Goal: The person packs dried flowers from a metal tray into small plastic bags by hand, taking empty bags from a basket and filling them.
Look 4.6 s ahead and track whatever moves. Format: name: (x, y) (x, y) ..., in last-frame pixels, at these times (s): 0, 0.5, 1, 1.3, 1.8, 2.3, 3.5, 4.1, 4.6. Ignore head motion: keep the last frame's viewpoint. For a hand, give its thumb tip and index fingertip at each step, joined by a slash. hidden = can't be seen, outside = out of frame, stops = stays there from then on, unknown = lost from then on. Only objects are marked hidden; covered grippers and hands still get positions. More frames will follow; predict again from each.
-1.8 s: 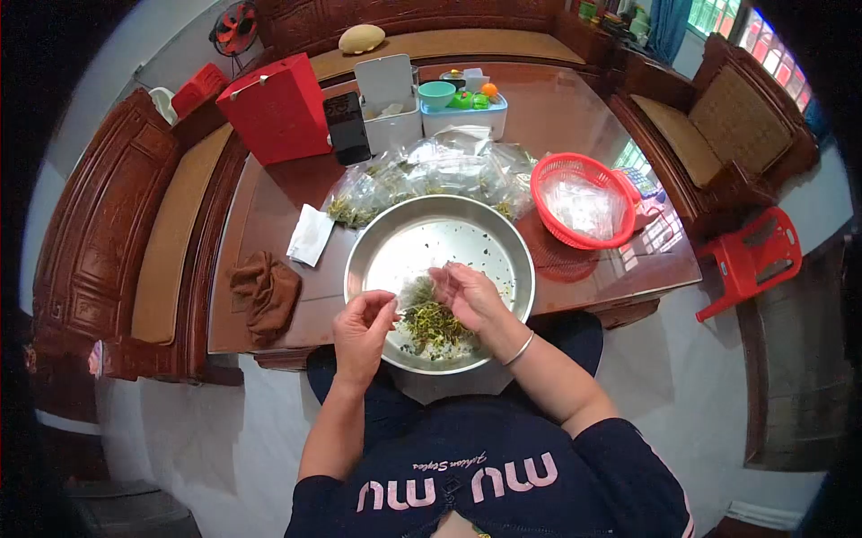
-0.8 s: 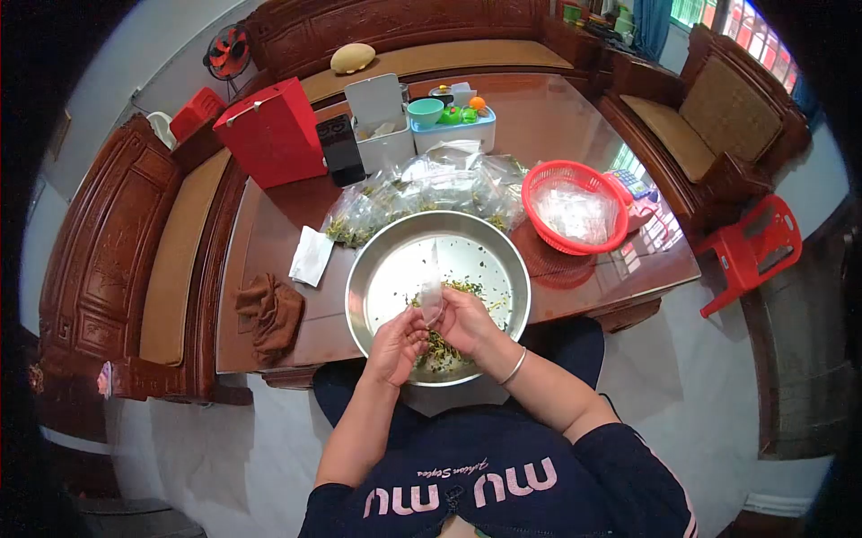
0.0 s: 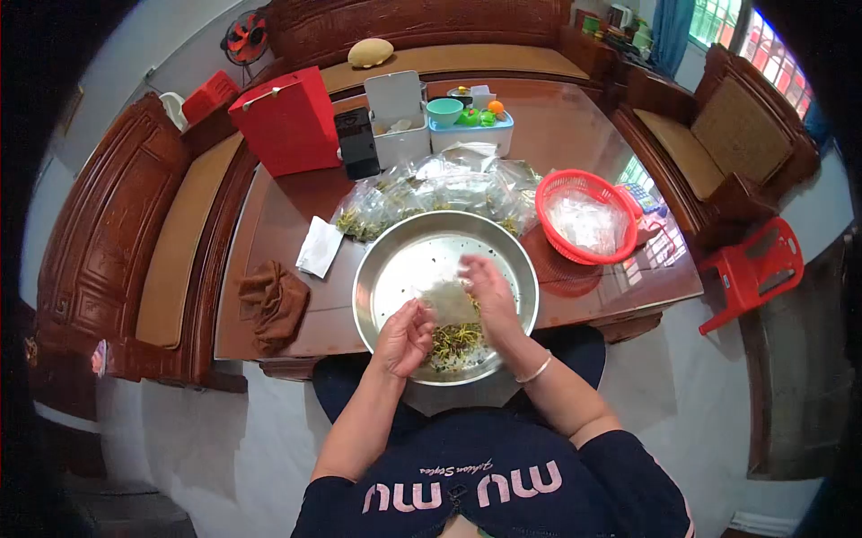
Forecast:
small clear plastic bag of dried flowers: (448, 303) (435, 298) (436, 302) (437, 291) (444, 295) (447, 300) (518, 204) (481, 198) hidden
left hand: (413, 304)/(421, 305) (411, 306)/(419, 302) (419, 306)/(432, 304) (417, 307)/(435, 299) (407, 304)/(424, 286) (408, 310)/(422, 301) (397, 339)/(399, 327) stops
right hand: (469, 272)/(462, 265) (445, 297)/(448, 286) (456, 288)/(456, 286) (457, 279)/(453, 279) (462, 284)/(456, 276) (463, 286)/(458, 287) (530, 193)/(530, 188) (475, 194)/(479, 176) (495, 182)/(491, 176)

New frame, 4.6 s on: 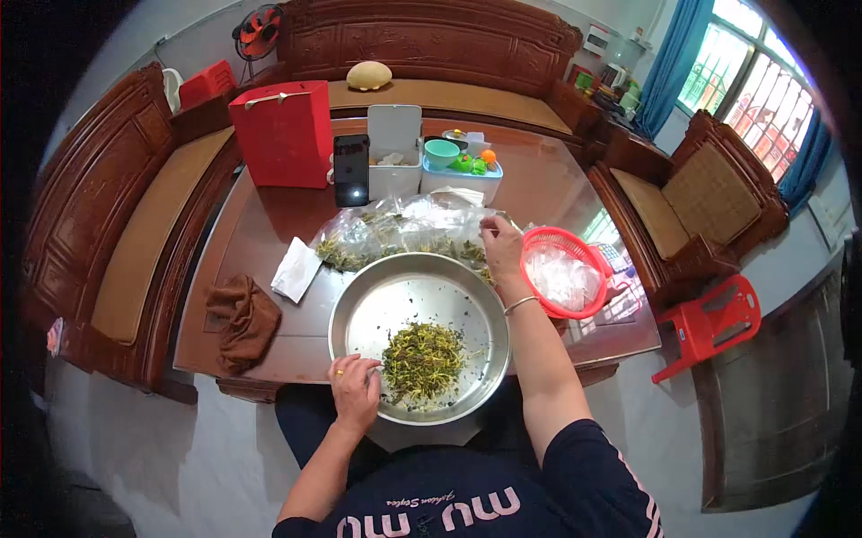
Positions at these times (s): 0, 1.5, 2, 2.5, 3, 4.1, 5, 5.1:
small clear plastic bag of dried flowers: (477, 242) (420, 362) (415, 362) (408, 360) (402, 364) (391, 363) (404, 342) (400, 338)
left hand: (374, 377)/(377, 366) (402, 361)/(401, 354) (417, 369)/(413, 348) (392, 372)/(399, 341) (382, 364)/(397, 345) (370, 365)/(384, 355) (389, 357)/(389, 349) (387, 353)/(389, 347)
right hand: (484, 233)/(480, 226) (447, 366)/(447, 366) (427, 376)/(432, 378) (432, 364)/(437, 361) (422, 389)/(427, 385) (425, 335)/(421, 343) (414, 330)/(408, 334) (411, 329)/(404, 334)

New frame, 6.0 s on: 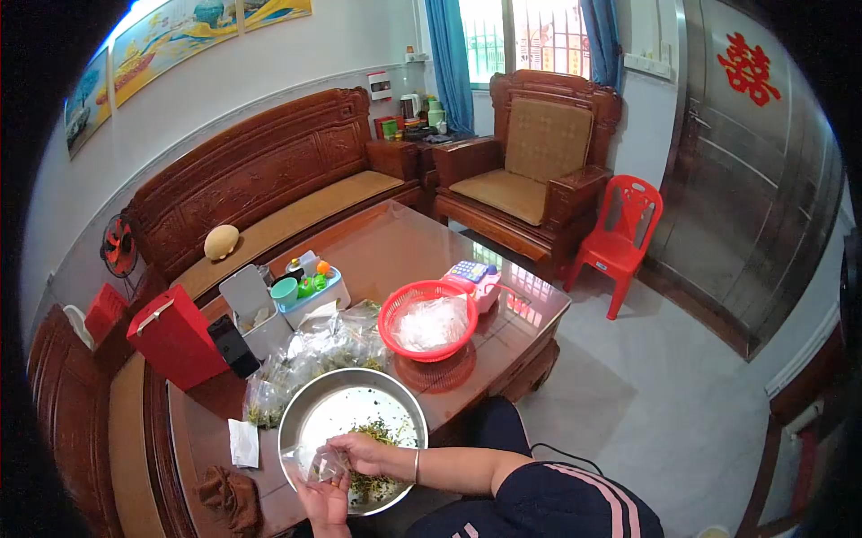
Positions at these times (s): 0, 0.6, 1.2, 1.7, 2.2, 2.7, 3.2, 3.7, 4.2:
small clear plastic bag of dried flowers: (321, 464) (317, 475) (324, 475) (322, 474) (326, 477) (316, 468) (328, 444) (327, 437) (334, 444)
left hand: (294, 471)/(315, 457) (323, 469)/(331, 457) (317, 463)/(320, 453) (312, 461)/(316, 452) (318, 456)/(320, 452) (322, 458)/(320, 456) (315, 458)/(318, 453) stops
right hand: (330, 443)/(323, 447) (325, 449)/(322, 456) (329, 445)/(327, 453) (338, 451)/(324, 428) (330, 489)/(307, 450) (319, 484)/(300, 456) (331, 433)/(324, 428) (329, 426)/(329, 426) (325, 424)/(321, 419)

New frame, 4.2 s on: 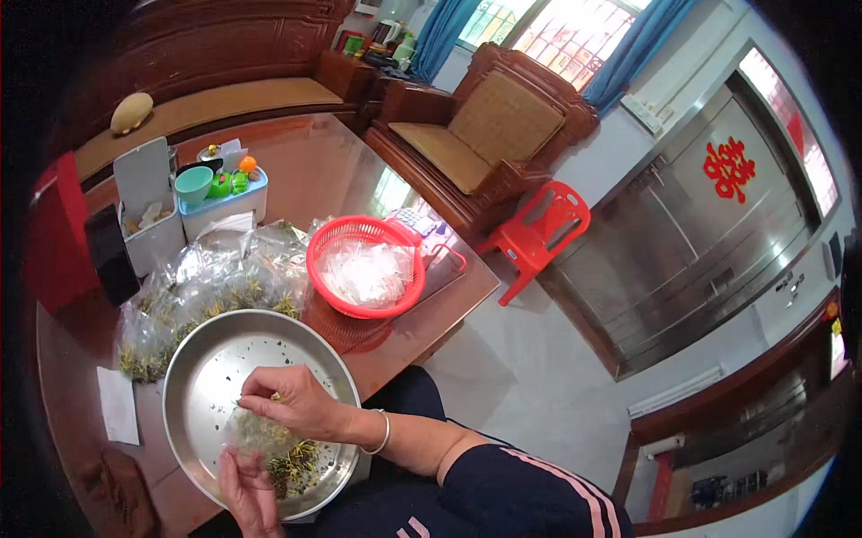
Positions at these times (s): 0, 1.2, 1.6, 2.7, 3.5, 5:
small clear plastic bag of dried flowers: (257, 433) (250, 459) (263, 451) hidden hidden hidden
white folded tissue: (117, 405) (117, 405) (117, 405) (117, 405) (114, 405) (106, 419)
left hand: (227, 456)/(228, 436) (228, 463)/(233, 451) (227, 467)/(229, 449) outside (150, 431)/(138, 421) (117, 429)/(96, 423)
right hand: (251, 410)/(245, 401) (273, 461)/(271, 457) (272, 427)/(265, 428) (377, 284)/(384, 258) (331, 351)/(323, 335) (345, 355)/(341, 339)

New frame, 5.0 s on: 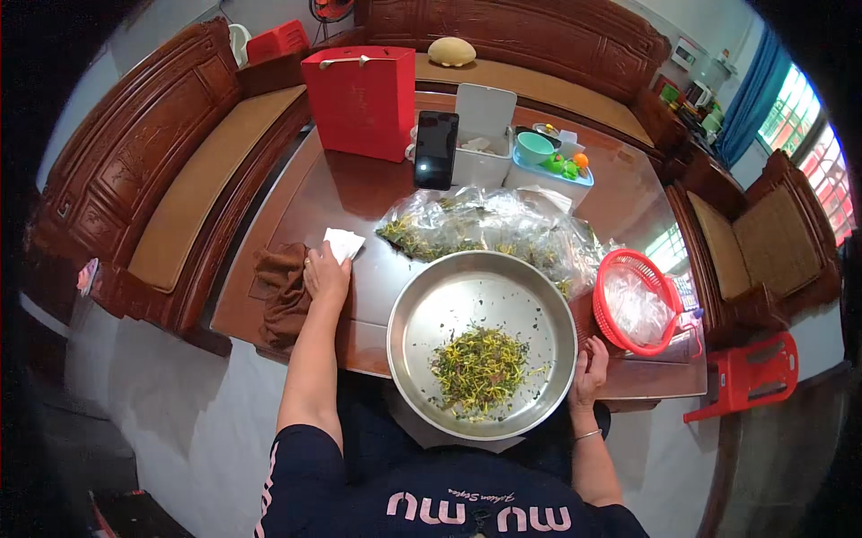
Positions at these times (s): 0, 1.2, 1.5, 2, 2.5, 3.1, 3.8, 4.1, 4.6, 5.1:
small clear plastic bag of dried flowers: hidden (440, 217) (487, 304) (532, 367) (525, 377) (511, 378) (508, 383) (503, 378) (498, 379) (492, 374)
left hand: (345, 261)/(328, 242) (438, 238)/(434, 232) (470, 292)/(466, 286) (516, 383)/(527, 368) (501, 405)/(506, 377) (501, 407)/(504, 385) (488, 401)/(494, 400) (485, 391)/(479, 392) (486, 387)/(476, 386) (476, 383)/(468, 387)
right hand: (582, 355)/(588, 342) (584, 355)/(592, 343) (578, 367)/(582, 360) (523, 376)/(509, 378) (526, 388)/(519, 396) (507, 389)/(509, 400) (500, 396)/(515, 408) (508, 393)/(521, 404) (506, 392)/(513, 393) (494, 405)/(492, 400)

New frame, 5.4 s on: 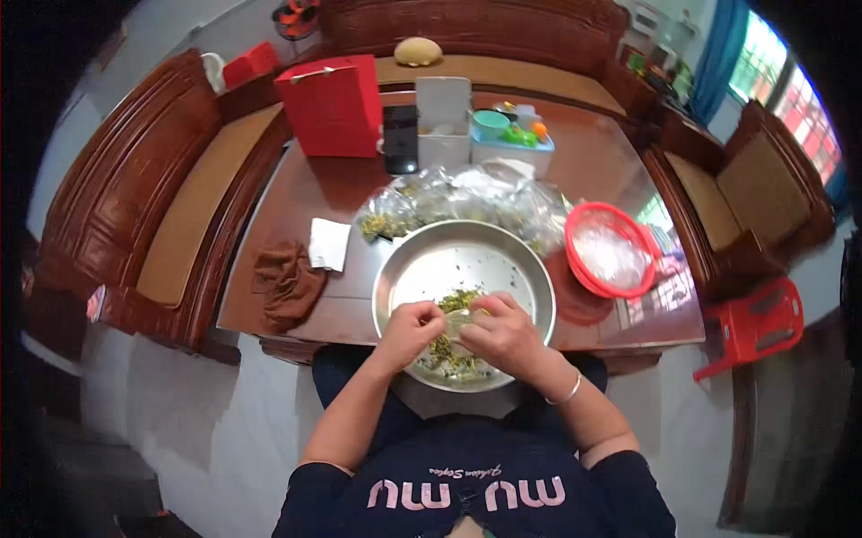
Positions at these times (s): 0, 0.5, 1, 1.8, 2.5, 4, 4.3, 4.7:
small clear plastic bag of dried flowers: (457, 327) (464, 313) (463, 308) stops
left hand: (441, 323)/(443, 326) (447, 323)/(455, 318) (442, 311)/(440, 297) (441, 300)/(442, 296) (427, 296)/(425, 293) stops
right hand: (465, 334)/(470, 332) (495, 285)/(491, 290) (493, 300)/(485, 299) (487, 297)/(484, 296) (486, 296)/(482, 296) (493, 293)/(486, 296) (492, 293)/(485, 293) (492, 296)/(475, 290)

